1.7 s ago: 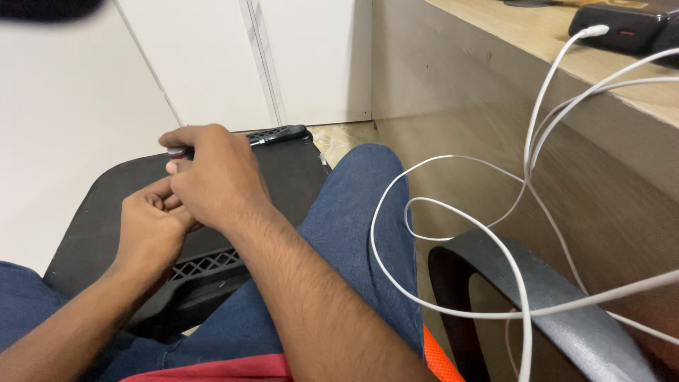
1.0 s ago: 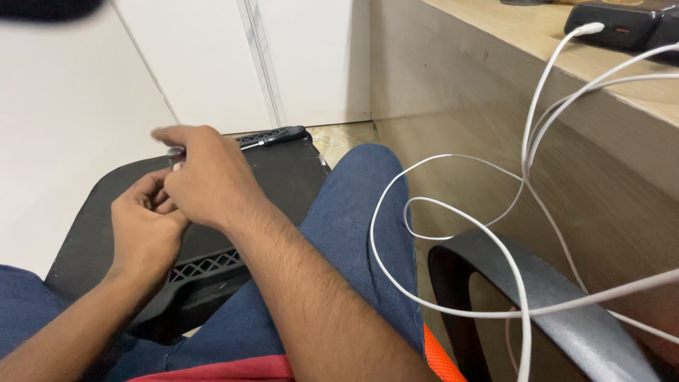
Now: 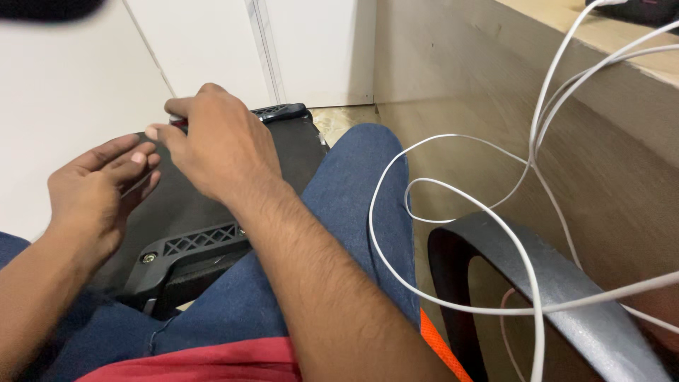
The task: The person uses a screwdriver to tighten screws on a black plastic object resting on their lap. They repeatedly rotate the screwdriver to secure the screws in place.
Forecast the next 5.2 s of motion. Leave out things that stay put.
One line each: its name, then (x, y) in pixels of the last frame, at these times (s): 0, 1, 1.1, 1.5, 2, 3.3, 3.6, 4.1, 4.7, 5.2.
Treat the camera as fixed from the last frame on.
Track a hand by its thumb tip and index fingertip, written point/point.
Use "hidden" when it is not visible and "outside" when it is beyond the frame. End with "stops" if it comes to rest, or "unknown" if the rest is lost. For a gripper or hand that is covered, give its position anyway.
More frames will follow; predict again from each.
red and black screwdriver: (180, 125) (187, 139) (186, 138) (195, 146) (193, 141) (206, 162) (209, 170) (202, 154) (202, 170) (202, 152)
left hand: (140, 157)/(139, 140) (209, 176)/(202, 157) (206, 170)/(196, 149) (207, 176)/(199, 140) (202, 175)/(179, 127) (204, 179)/(173, 130) (201, 179)/(169, 130) (199, 171)/(172, 132) (207, 177)/(191, 129) (214, 178)/(199, 127)
right hand: (158, 128)/(173, 104) (205, 151)/(205, 138) (190, 157)/(192, 121) (183, 161)/(192, 118) (183, 155)/(205, 125) (181, 150)/(180, 110) (199, 153)/(183, 123) (185, 164)/(208, 135) (174, 149)/(176, 123) (183, 157)/(189, 123)

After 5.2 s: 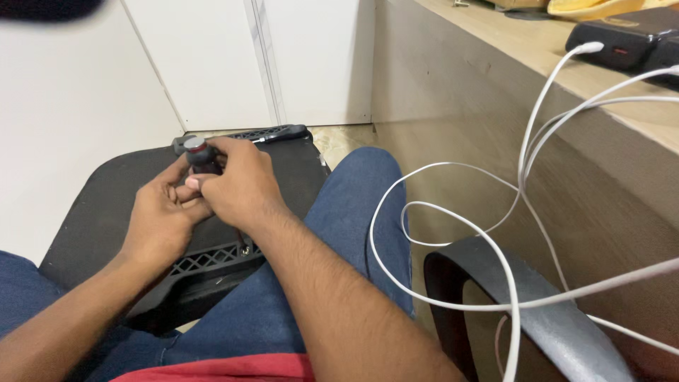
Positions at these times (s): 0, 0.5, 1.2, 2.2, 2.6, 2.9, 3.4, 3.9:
red and black screwdriver: (210, 175) (220, 173) (208, 198) (185, 164) (182, 157) (182, 156) (205, 196) (195, 169)
left hand: (220, 199)/(207, 150) (223, 202)/(212, 149) (208, 194)/(220, 189) (205, 197)/(213, 200) (200, 197)/(205, 216) (201, 199)/(206, 218) (207, 199)/(218, 197) (210, 201)/(221, 205)
right hand: (193, 180)/(199, 148) (200, 181)/(223, 152) (191, 167)/(173, 140) (188, 176)/(177, 152) (186, 178)/(190, 151) (188, 177)/(192, 152) (175, 160)/(159, 148) (186, 164)/(179, 152)

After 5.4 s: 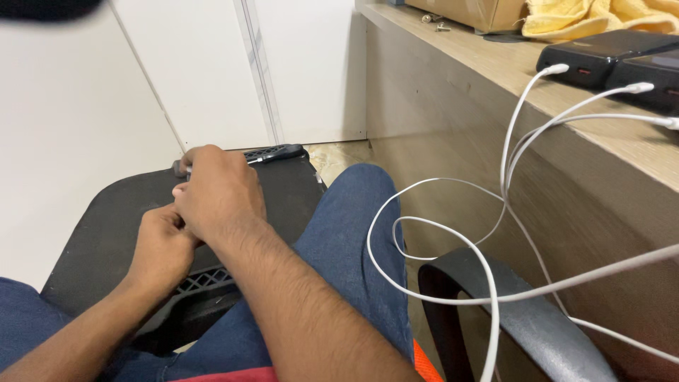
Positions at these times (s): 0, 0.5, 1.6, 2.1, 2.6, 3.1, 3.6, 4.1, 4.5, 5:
red and black screwdriver: (189, 175) (180, 171) (187, 175) (230, 172) (299, 163) (304, 155) (308, 160) (302, 160) (304, 162) (288, 173)
left hand: (209, 219)/(210, 228) (204, 218)/(216, 215) (205, 220)/(213, 219) (218, 270)/(219, 237) (223, 265)/(228, 245) (219, 269)/(227, 251) (221, 269)/(229, 252) (220, 272)/(228, 253) (224, 269)/(229, 249) (230, 275)/(228, 247)
right hand: (182, 192)/(186, 176) (173, 169)/(171, 146) (177, 187)/(200, 175) (209, 163)/(231, 130) (288, 149)/(309, 128) (290, 149)/(309, 120) (294, 154)/(311, 125) (287, 158)/(306, 127) (304, 146)/(295, 123) (275, 117)/(270, 146)

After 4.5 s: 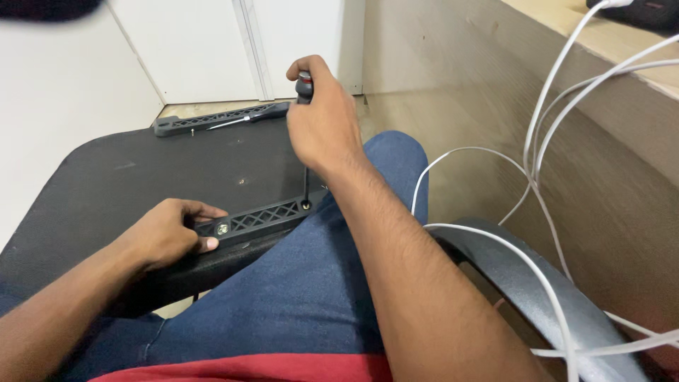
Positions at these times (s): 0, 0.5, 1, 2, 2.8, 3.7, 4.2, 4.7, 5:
red and black screwdriver: (306, 122) (286, 135) (300, 136) (270, 130) (271, 113) (108, 157) (2, 160) outside (4, 125)
left hand: (217, 242)/(222, 220) (223, 248)/(221, 218) (226, 246)/(222, 215) (226, 248)/(221, 216) (176, 250)/(187, 210) (115, 249)/(125, 238) (111, 249)/(123, 241) (110, 247)/(122, 238) (105, 241)/(115, 226)
right hand: (305, 103)/(295, 74) (270, 65)/(265, 102) (284, 49)/(287, 75) (272, 122)/(253, 79) (262, 115)/(272, 61) (102, 159)/(95, 100) outside outside outside

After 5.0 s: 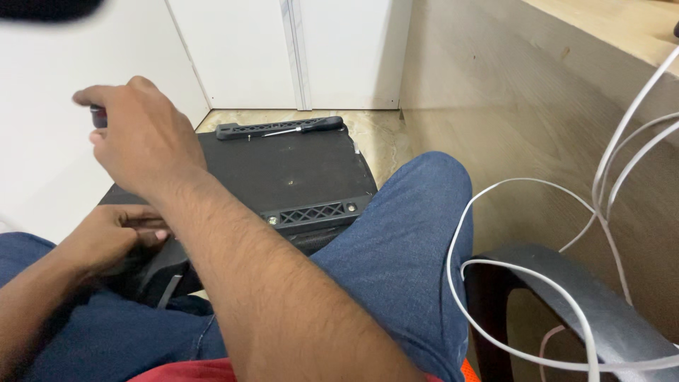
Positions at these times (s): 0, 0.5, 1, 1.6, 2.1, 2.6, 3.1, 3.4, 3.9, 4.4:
red and black screwdriver: (102, 123) (98, 117) (91, 120) (89, 115) (95, 116) (86, 120) (86, 117) (89, 117) stops
left hand: (161, 232)/(169, 219) (128, 172)/(142, 167) (123, 173)/(136, 173) (124, 182)/(126, 177) (133, 172)/(139, 173) (116, 169)/(130, 167) (124, 174)/(136, 172) (125, 176)/(133, 175) (117, 172)/(142, 169) (125, 171)/(140, 167)
right hand: (97, 135)/(79, 96) (71, 124)/(83, 107) (62, 125)/(79, 104) (75, 124)/(77, 108) (81, 123)/(89, 107) (74, 132)/(65, 111) (84, 125)/(73, 107) (64, 126)/(84, 110) (92, 117)/(87, 94) (62, 122)/(92, 109)

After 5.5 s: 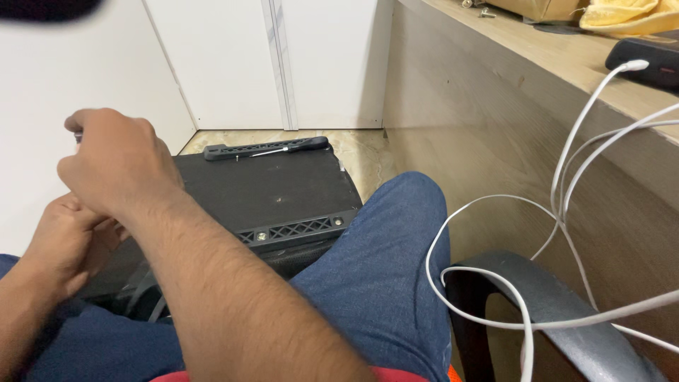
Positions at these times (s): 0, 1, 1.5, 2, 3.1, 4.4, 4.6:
red and black screwdriver: (81, 139) (93, 139) (86, 141) (82, 143) (80, 153) (103, 181) (110, 183)
left hand: (123, 194)/(133, 196) (111, 195)/(122, 193) (117, 194)/(125, 194) (113, 198)/(120, 198) (111, 203)/(120, 204) (86, 182)/(115, 167) (97, 187)/(119, 174)
right hand: (81, 165)/(73, 125) (95, 154)/(82, 116) (77, 154)/(74, 135) (57, 161)/(80, 138) (92, 167)/(65, 132) (233, 267)/(239, 241) (231, 268)/(239, 245)

